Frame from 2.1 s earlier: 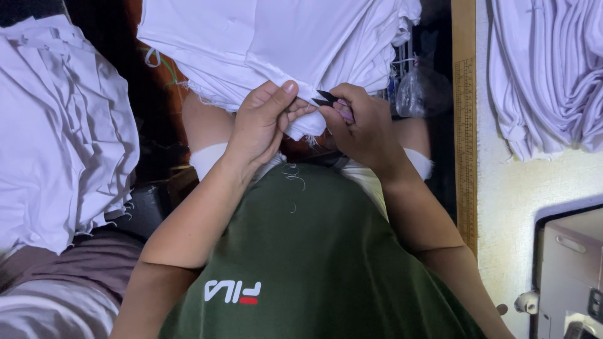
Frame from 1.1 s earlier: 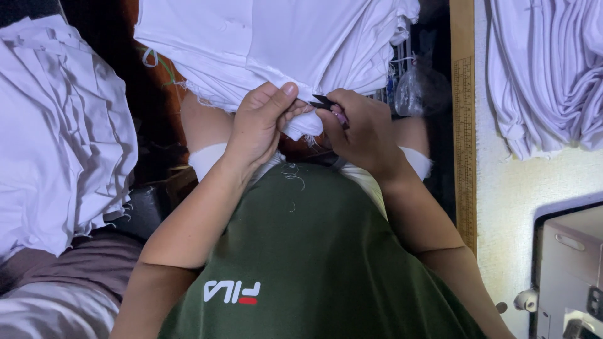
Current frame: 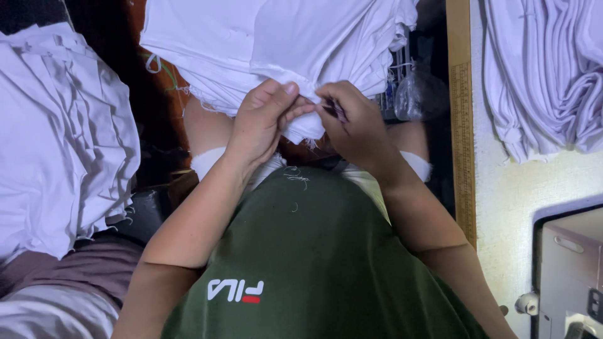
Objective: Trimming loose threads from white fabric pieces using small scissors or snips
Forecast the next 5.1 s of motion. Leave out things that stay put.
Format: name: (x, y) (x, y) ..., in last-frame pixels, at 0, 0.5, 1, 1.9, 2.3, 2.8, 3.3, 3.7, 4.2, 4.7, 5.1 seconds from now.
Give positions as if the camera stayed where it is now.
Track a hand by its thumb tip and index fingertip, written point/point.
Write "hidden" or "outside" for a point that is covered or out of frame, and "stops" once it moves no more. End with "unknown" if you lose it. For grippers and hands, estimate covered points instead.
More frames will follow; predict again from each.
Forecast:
thread snips with purple handle: (334, 108) (345, 84) (349, 88) (338, 134) (347, 121) (333, 108) (310, 128) (338, 108) (323, 121) (332, 116) (321, 117)
white fabric garment piece: (279, 42) (288, 33) (286, 34) (286, 37) (284, 41) (276, 51) (258, 41) (246, 34) stops
white fabric garment piece: hidden hidden hidden hidden hidden hidden (314, 79) (302, 78) (305, 71) (297, 66) (298, 66)
left hand: (293, 87)/(299, 95) (309, 89)/(319, 76) (323, 92)/(328, 84) (314, 87)/(321, 96) (315, 93)/(322, 106) (297, 138)/(296, 122) (219, 45)/(207, 27) (321, 138)/(317, 120) (288, 99)/(293, 116) (268, 86)/(280, 95) (272, 85)/(283, 96)
right hand: (316, 105)/(317, 93) (329, 82)/(321, 91) (331, 84)/(326, 99) (334, 115)/(321, 125) (339, 99)/(335, 115) (321, 112)/(334, 113) (313, 135)/(319, 130) (322, 113)/(325, 117) (305, 125)/(320, 120) (322, 121)/(324, 102) (306, 119)/(315, 101)

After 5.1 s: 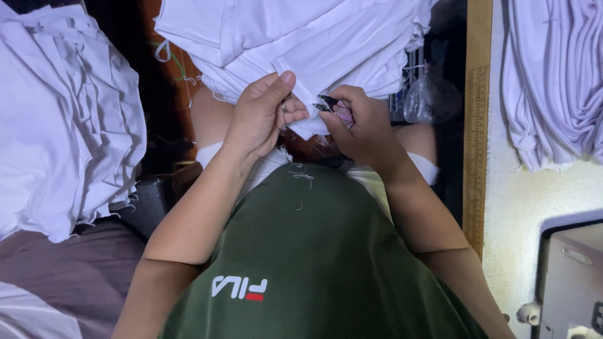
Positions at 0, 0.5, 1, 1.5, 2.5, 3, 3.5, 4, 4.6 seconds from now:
thread snips with purple handle: (337, 109) (326, 123) (338, 110) (335, 110) (315, 113) (337, 122) (336, 108) (345, 108) (351, 110)
left hand: (290, 75)/(300, 87) (290, 70)/(299, 86) (284, 72)/(294, 85) (287, 76)/(296, 89) (290, 76)/(298, 90) (282, 71)/(294, 81) (287, 71)/(297, 79) stops
right hand: (323, 111)/(333, 93) (322, 124)/(325, 119) (329, 110)/(331, 99) (325, 110)/(330, 94) (316, 106)/(311, 97) (329, 126)/(321, 117) (319, 109)/(318, 109) (329, 112)/(336, 90) (334, 111)/(339, 96)

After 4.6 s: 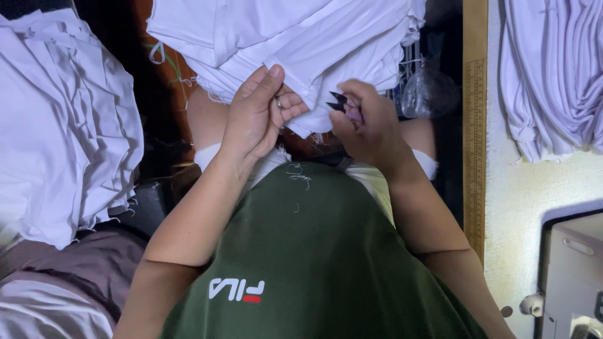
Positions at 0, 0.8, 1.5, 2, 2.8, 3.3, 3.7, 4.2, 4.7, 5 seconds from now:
thread snips with purple handle: (348, 107) (321, 98) (350, 100) (356, 99) (367, 96) (366, 98) (366, 97) (368, 106) (350, 128) (353, 123)
white fabric garment piece: (310, 53) (316, 58) (324, 59) (336, 53) (342, 47) (342, 48) (339, 51) (340, 49) (342, 51) (338, 53)
left hand: (278, 69)/(292, 74) (299, 82)/(311, 93) (330, 109)/(324, 91) (324, 88)/(330, 97) (326, 83)/(332, 95) (346, 94)/(350, 91) (335, 85)/(339, 100) (333, 86)/(340, 93) (336, 91)/(345, 98) (333, 90)/(340, 99)
right hand: (331, 109)/(336, 94) (309, 95)/(317, 89) (337, 92)/(330, 108) (348, 91)/(334, 95) (357, 84)/(349, 100) (357, 89)/(345, 102) (357, 89)/(342, 91) (367, 90)/(353, 106) (349, 103)/(330, 115) (352, 103)/(342, 120)

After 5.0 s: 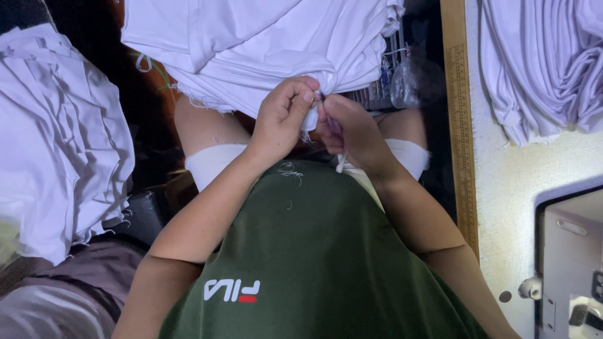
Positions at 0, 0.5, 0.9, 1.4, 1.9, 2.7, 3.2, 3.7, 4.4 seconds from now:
thread snips with purple handle: (331, 121) (348, 90) (352, 116) (345, 112) (323, 116) (309, 109) (291, 64) (335, 68) (336, 114)
white fabric garment piece: (292, 53) (282, 55) (295, 17) (268, 34) outside (236, 35) stops
white fabric garment piece: hidden hidden hidden hidden (293, 73) (290, 64) (226, 47) (298, 53) (296, 59)
left hand: (305, 88)/(314, 97) (301, 112)/(291, 128) (323, 101)/(328, 103) (319, 132)/(316, 116) outside (243, 138)/(257, 139) (199, 114)/(208, 114) (321, 103)/(315, 110) (294, 90)/(301, 101)
right hand: (328, 100)/(320, 118) (334, 79)/(331, 86) (343, 105)/(351, 111) (326, 100)/(333, 111) (302, 115)/(305, 109) (303, 115)/(304, 104) (276, 72)/(281, 74) (317, 66)/(318, 69) (314, 109)/(316, 111)

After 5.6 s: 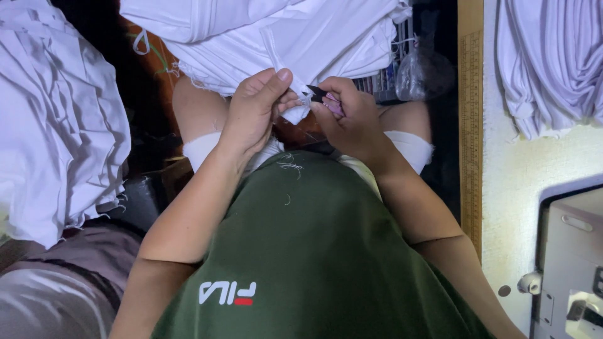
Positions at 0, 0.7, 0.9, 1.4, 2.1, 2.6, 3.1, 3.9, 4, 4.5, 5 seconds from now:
thread snips with purple handle: (327, 101) (333, 96) (329, 96) (325, 95) (326, 98) (317, 110) (307, 105) (330, 77) (340, 76) (350, 87) (351, 86)
left hand: (286, 72)/(295, 84) (277, 59)/(285, 74) (279, 60)/(286, 75) (284, 65)/(283, 85) (281, 64)/(280, 79) (281, 61)/(280, 82) (280, 57)/(280, 76) (296, 65)/(314, 74) (297, 70)/(309, 66) (319, 87)/(319, 79) (326, 93)/(318, 80)
right hand: (313, 105)/(320, 87) (322, 97)/(325, 90) (318, 96)/(319, 90) (316, 93)/(314, 88) (319, 100)/(319, 88) (319, 116)/(316, 113) (324, 104)/(305, 102) (316, 66)/(317, 69) (327, 65)/(323, 78) (335, 72)/(332, 86) (335, 73)/(332, 86)

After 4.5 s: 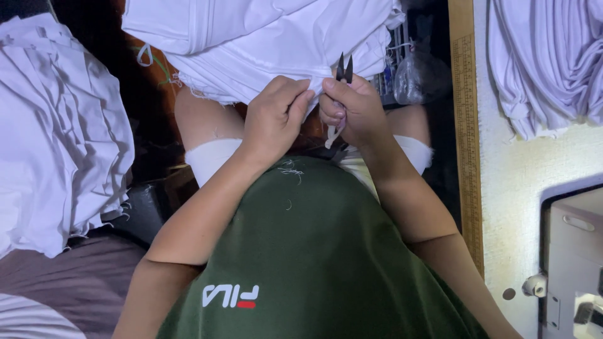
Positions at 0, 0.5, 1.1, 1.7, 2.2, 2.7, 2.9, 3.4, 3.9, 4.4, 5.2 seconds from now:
thread snips with purple handle: (342, 91) (343, 91) (345, 105) (336, 109) (348, 86) (329, 84) (326, 64) (331, 86) (336, 78) (325, 83) (324, 87)
white fabric garment piece: (295, 51) (298, 52) (299, 50) (295, 52) (293, 50) (291, 51) (285, 52) (295, 42) (292, 40) (289, 39) (293, 44)
left hand: (311, 92)/(311, 84) (318, 98)/(311, 85) (302, 81)/(310, 88) (298, 88)/(304, 98) (306, 85)/(299, 79) (281, 85)/(282, 86) (320, 99)/(313, 90) (298, 69)/(282, 89) (287, 65)/(285, 84) (288, 65)/(289, 85) (291, 69)/(295, 86)
right hand: (327, 78)/(325, 91) (327, 78)/(325, 91) (346, 81)/(326, 93) (335, 92)/(328, 103) (330, 77)/(330, 85) (312, 80)/(319, 87) (307, 64)/(323, 76) (306, 85)/(312, 86) (325, 73)/(321, 71) (311, 89)/(315, 73) (304, 88)/(316, 91)

